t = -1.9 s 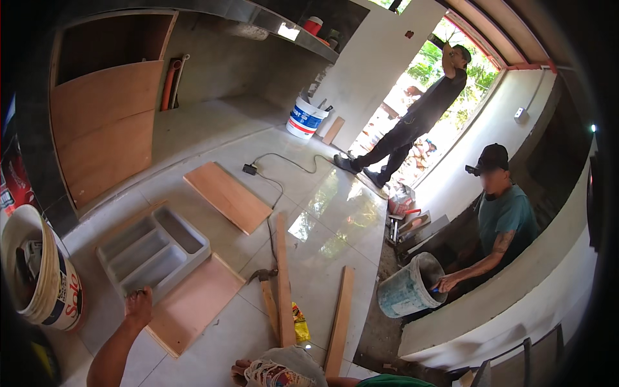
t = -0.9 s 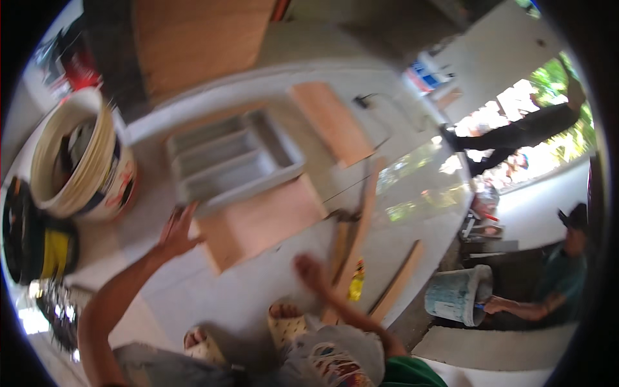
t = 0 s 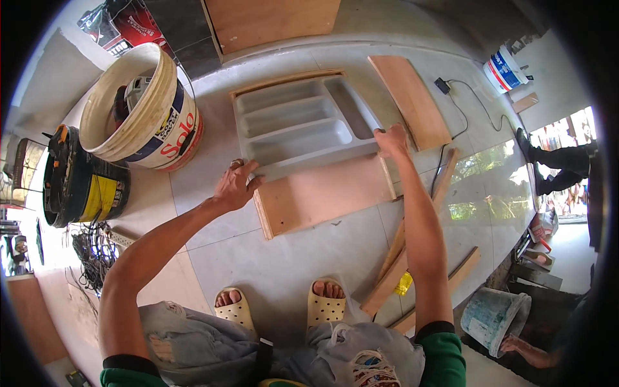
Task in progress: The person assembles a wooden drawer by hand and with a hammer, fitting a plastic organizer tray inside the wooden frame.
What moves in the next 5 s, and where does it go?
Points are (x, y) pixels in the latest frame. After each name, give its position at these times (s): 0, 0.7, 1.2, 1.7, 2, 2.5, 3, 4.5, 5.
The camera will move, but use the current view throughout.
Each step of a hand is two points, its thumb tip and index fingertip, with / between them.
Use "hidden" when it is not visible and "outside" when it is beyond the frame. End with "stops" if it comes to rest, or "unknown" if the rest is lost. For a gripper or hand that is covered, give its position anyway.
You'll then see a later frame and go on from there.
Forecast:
gray plastic organizer tray: (306, 125) (314, 155) (315, 156) (297, 149) (295, 149) (299, 155) (297, 161) (292, 162) (302, 164)
wooden drawer frame: (313, 155) (313, 155) (312, 154) (295, 147) stops
left hand: (263, 181)/(255, 169) (271, 240)/(265, 203) (266, 243)/(265, 202) (231, 223)/(232, 186) (231, 223)/(232, 185) (231, 224)/(231, 192) (230, 222)/(229, 201) (229, 223)/(228, 206) (250, 228)/(248, 197)
right hand: (376, 130)/(389, 134) (388, 165)/(392, 174) (386, 198)/(391, 155) (366, 209)/(366, 169) (367, 210)/(364, 174) (367, 208)/(364, 183) (363, 208)/(362, 192) (384, 220)/(391, 200) (368, 224)/(373, 219)

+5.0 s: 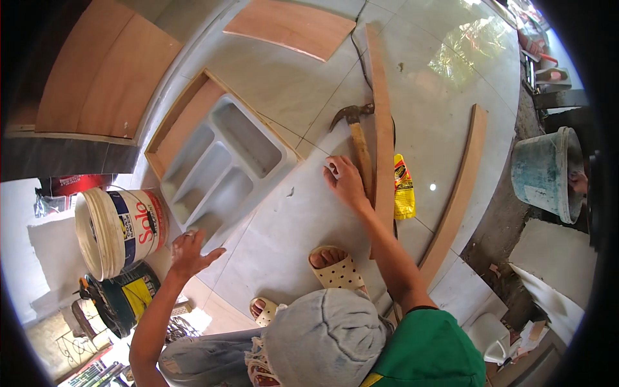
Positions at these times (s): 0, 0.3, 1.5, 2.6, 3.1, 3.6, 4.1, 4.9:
left hand: (223, 250)/(204, 230) (264, 209)/(242, 201) (268, 207)/(251, 208) (266, 206)/(249, 203) (270, 210)/(252, 208) (260, 204)/(244, 204) (265, 202)/(249, 202) (263, 202)/(248, 199)

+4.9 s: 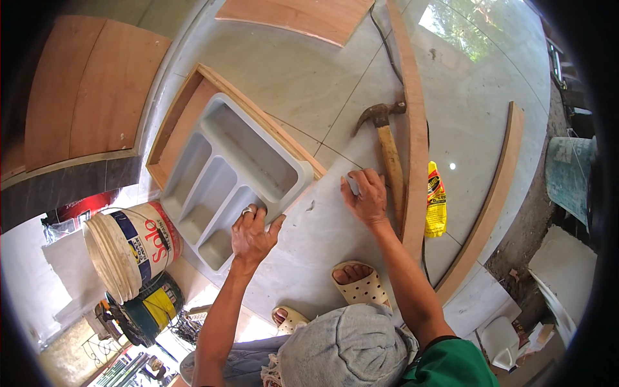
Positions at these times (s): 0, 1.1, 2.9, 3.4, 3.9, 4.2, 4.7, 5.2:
gray plastic organizer tray: (232, 182) (205, 215) (229, 186) stops
left hand: (280, 218)/(263, 216) (236, 223)/(213, 211) (241, 262)/(222, 249) stops
right hand: (345, 182)/(352, 177) (355, 168)/(362, 162) (330, 128)/(333, 134) (330, 126)/(332, 132) (329, 127)/(333, 133) (330, 129)/(333, 134) (329, 130)/(333, 137) (329, 132)/(333, 139)

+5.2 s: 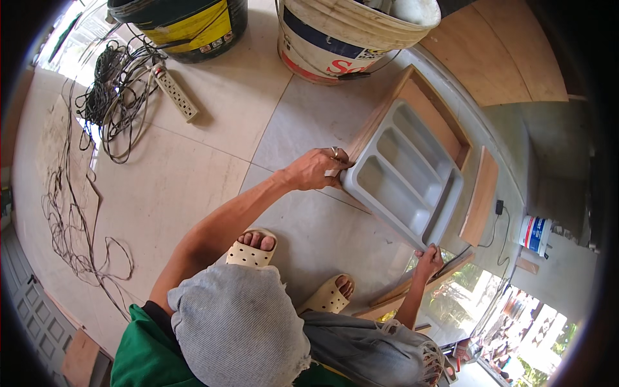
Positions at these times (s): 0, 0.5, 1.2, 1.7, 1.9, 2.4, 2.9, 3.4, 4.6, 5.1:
gray plastic organizer tray: (406, 175) (407, 176) (405, 178) (395, 167) (392, 163) (406, 177) stops
left hand: (339, 187)/(352, 166) (335, 191)/(347, 165) (347, 170)/(331, 159) (346, 163)/(322, 165) (342, 161)/(321, 162) (328, 154)/(310, 152) (328, 153)/(310, 152) (330, 155)/(315, 150) (330, 155)/(317, 156) (329, 153)/(313, 155)
right hand: (432, 246)/(426, 247) (429, 245)/(424, 244) (414, 262)/(413, 255) (389, 256)/(398, 255) (388, 253)/(398, 253) (400, 238)/(418, 238) (400, 244)/(416, 244) (403, 233)/(414, 242) (403, 231)/(406, 244) (403, 231)/(407, 244)

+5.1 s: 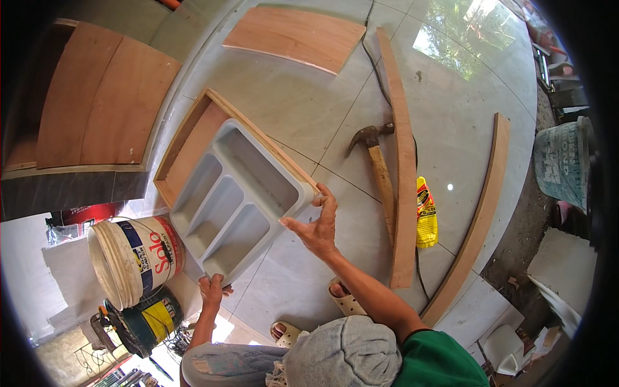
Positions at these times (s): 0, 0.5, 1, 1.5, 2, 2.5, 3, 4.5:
right hand: (280, 223)/(317, 195) (281, 222)/(317, 196) (281, 222)/(315, 201) (282, 222)/(316, 202) (281, 222)/(316, 198) (281, 222)/(315, 200) (282, 222)/(316, 203) (303, 224)/(324, 198)

